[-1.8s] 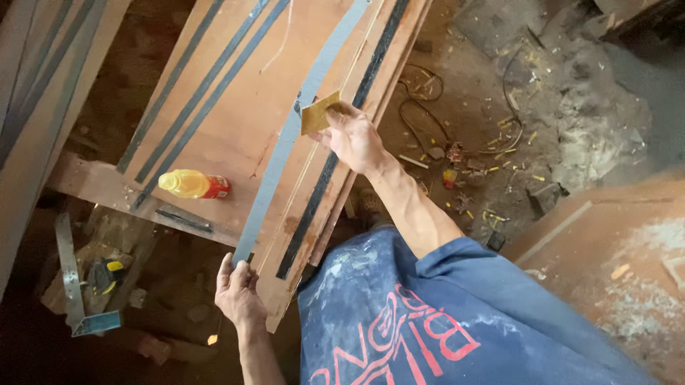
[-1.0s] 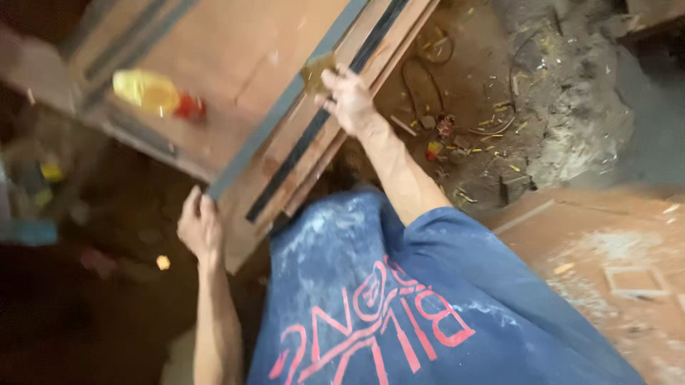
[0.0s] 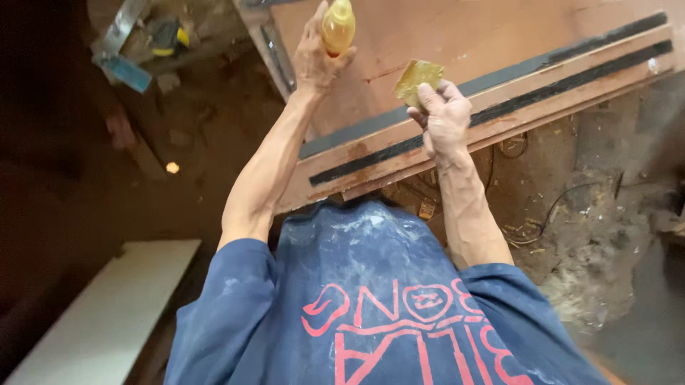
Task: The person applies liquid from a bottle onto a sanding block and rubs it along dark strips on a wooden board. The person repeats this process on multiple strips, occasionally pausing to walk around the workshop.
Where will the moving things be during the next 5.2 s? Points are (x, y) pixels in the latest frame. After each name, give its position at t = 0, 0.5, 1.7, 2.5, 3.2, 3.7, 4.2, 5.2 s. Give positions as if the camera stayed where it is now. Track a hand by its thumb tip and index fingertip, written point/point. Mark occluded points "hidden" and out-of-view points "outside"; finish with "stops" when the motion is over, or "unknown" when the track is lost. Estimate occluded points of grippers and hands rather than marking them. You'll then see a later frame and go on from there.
yellow glue bottle with red label: (338, 28) (438, 76) (573, 59) (554, 84) (548, 56) outside (538, 9) outside
small square red and yellow spreader pad: (418, 82) (463, 104) (552, 99) (567, 96) (614, 61) outside (613, 46) (615, 44)
left hand: (355, 56)/(321, 6) (404, 74)/(434, 63) (512, 66)/(537, 61) (500, 89)/(528, 60) (520, 75)/(526, 20) (537, 6)/outside (518, 29)/(495, 10) (514, 54)/(492, 38)
right hand: (423, 89)/(424, 83) (470, 112)/(466, 101) (562, 101)/(552, 94) (580, 98)/(568, 87) (631, 69)/(621, 53) outside (626, 46)/(616, 41) (622, 53)/(617, 44)

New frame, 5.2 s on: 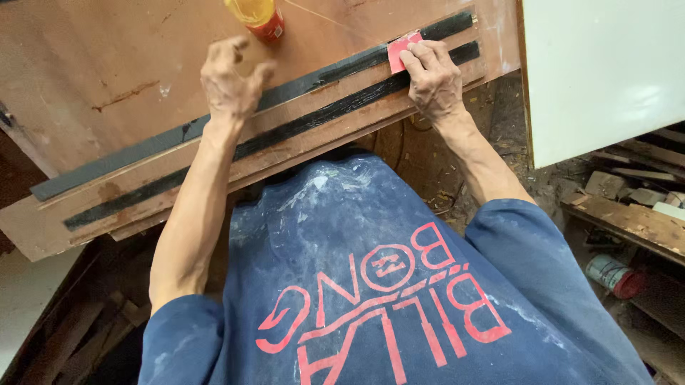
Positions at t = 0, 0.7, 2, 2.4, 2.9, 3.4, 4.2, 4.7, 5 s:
small square red and yellow spreader pad: (405, 52) (417, 55) (376, 39) (435, 15) (363, 51) (360, 75) (442, 28) (316, 64) (328, 64)
long dark grey strip: (270, 99) (270, 99) (270, 99) (270, 99) (270, 99) (270, 99) (226, 116) (264, 101) (272, 93)
left hand: (280, 68)/(251, 46) (279, 101)/(272, 89) (278, 104)/(272, 90) (278, 104)/(272, 89) (279, 106)/(273, 92) (285, 102)/(276, 92) (286, 102)/(278, 90) (283, 104)/(278, 90) (281, 99)/(275, 74)
right hand: (415, 63)/(405, 53) (423, 54)/(417, 49) (391, 43)/(388, 51) (450, 18)/(443, 8) (370, 62)/(371, 56) (378, 86)/(363, 71) (437, 31)/(441, 21) (326, 74)/(324, 72) (340, 63)/(339, 64)

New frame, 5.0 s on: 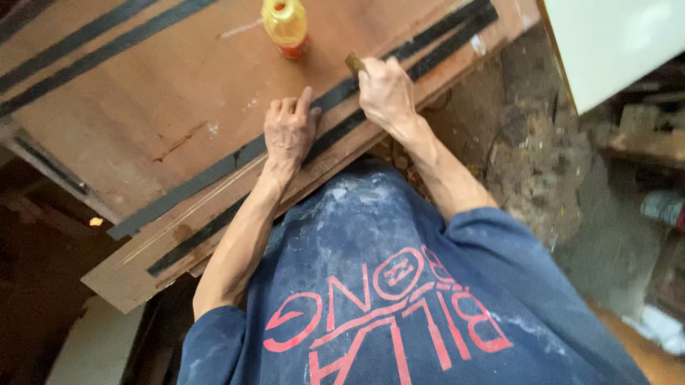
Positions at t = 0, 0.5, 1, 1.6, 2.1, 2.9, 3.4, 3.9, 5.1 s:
yellow glue bottle with red label: (287, 28) (287, 28) (287, 28) (287, 28) (287, 28) (287, 28) (281, 46) (218, 86) (212, 89)
small square red and yellow spreader pad: (356, 66) (368, 36) (373, 77) (383, 88) (379, 88) (383, 58) (353, 50) (320, 96) (313, 105)
long dark grey strip: (315, 106) (305, 111) (296, 111) (304, 103) (297, 116) stops
left hand: (318, 110)/(309, 89) (311, 114)/(301, 94) (293, 129)/(284, 118) (308, 121)/(304, 113) (296, 133)/(297, 121) (294, 98)/(248, 68) (286, 45)/(264, 21) (224, 83)/(240, 73) (213, 92)/(235, 79)
right hand: (369, 61)/(366, 63) (375, 38)/(368, 35) (382, 76)/(373, 81) (393, 88)/(382, 93) (389, 86)/(380, 89) (389, 59)/(384, 59) (364, 47)/(355, 48) (333, 94)/(325, 88) (324, 101)/(317, 97)

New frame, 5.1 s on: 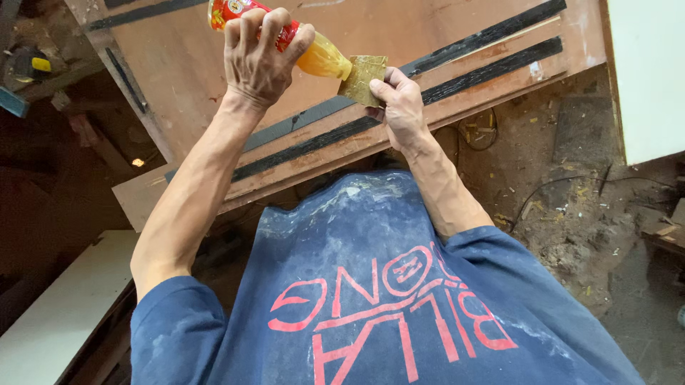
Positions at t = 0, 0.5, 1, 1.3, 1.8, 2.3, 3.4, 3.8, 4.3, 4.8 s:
yellow glue bottle with red label: (280, 37) (282, 36) (321, 59) (323, 54) (303, 32) (301, 67) stops
small square red and yellow spreader pad: (364, 80) (364, 80) (369, 76) (358, 62) outside hidden (418, 74) (431, 77) (395, 83) (351, 107)
left hand: (281, 41)/(303, 32) (284, 40)/(303, 30) (307, 65)/(304, 32) (315, 70)/(304, 28) (315, 55)/(265, 13) (305, 84)/(273, 64) (314, 120)/(311, 111) stops
right hand: (375, 79)/(369, 74) (375, 80)/(369, 73) (380, 76)/(375, 70) (371, 64)/(368, 62) outside (486, 24)/(478, 10) (429, 83)/(418, 76) (448, 76)/(438, 71) (410, 94)/(398, 86) (369, 119)/(354, 106)

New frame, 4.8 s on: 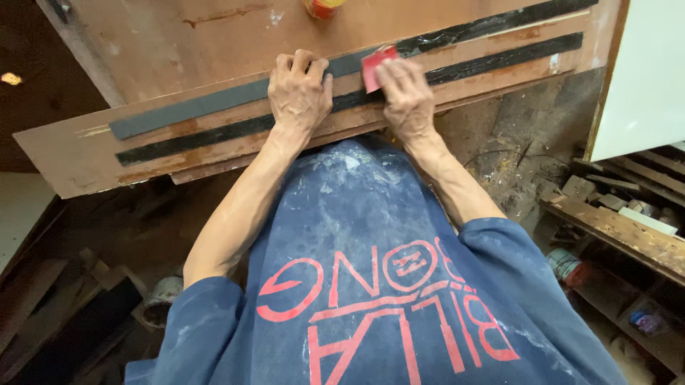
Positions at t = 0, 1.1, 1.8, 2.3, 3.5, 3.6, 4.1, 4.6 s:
small square red and yellow spreader pad: (379, 68) (389, 52) (345, 77) hidden (311, 94) (366, 61) (326, 77) (290, 91)
left hand: (329, 77)/(324, 65) (320, 78)/(326, 57) (311, 81)/(320, 47) (299, 83)/(314, 46) (269, 92)/(262, 54) (263, 89)/(256, 48) (229, 98)/(231, 64) (210, 108)/(209, 79)
right hand: (396, 87)/(383, 69) (405, 69)/(396, 50) (367, 83)/(352, 73) (405, 58)/(403, 43) (338, 95)/(323, 82) (377, 78)/(369, 61) (334, 73)/(334, 61) (306, 105)/(291, 88)

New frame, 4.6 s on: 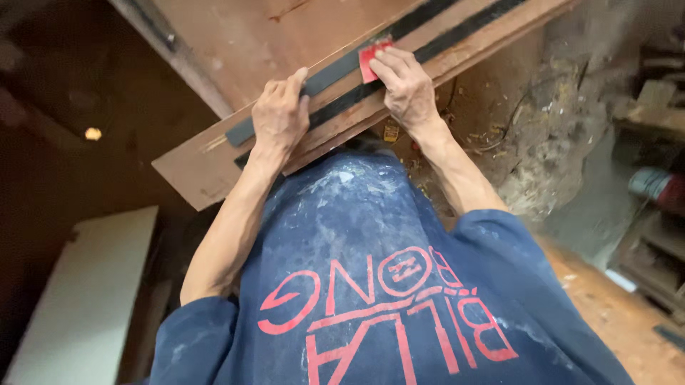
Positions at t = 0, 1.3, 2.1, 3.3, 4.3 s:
small square red and yellow spreader pad: (375, 61) (333, 70) (320, 91) (288, 93) (266, 126)
left hand: (304, 100)/(304, 70) (280, 95)/(265, 69) (249, 137)/(235, 108) (235, 142)/(224, 119) (235, 143)/(212, 120)
right hand: (392, 70)/(377, 57) (351, 80)/(338, 66) (335, 98)/(319, 93) (305, 105)/(296, 93) (283, 136)/(266, 132)

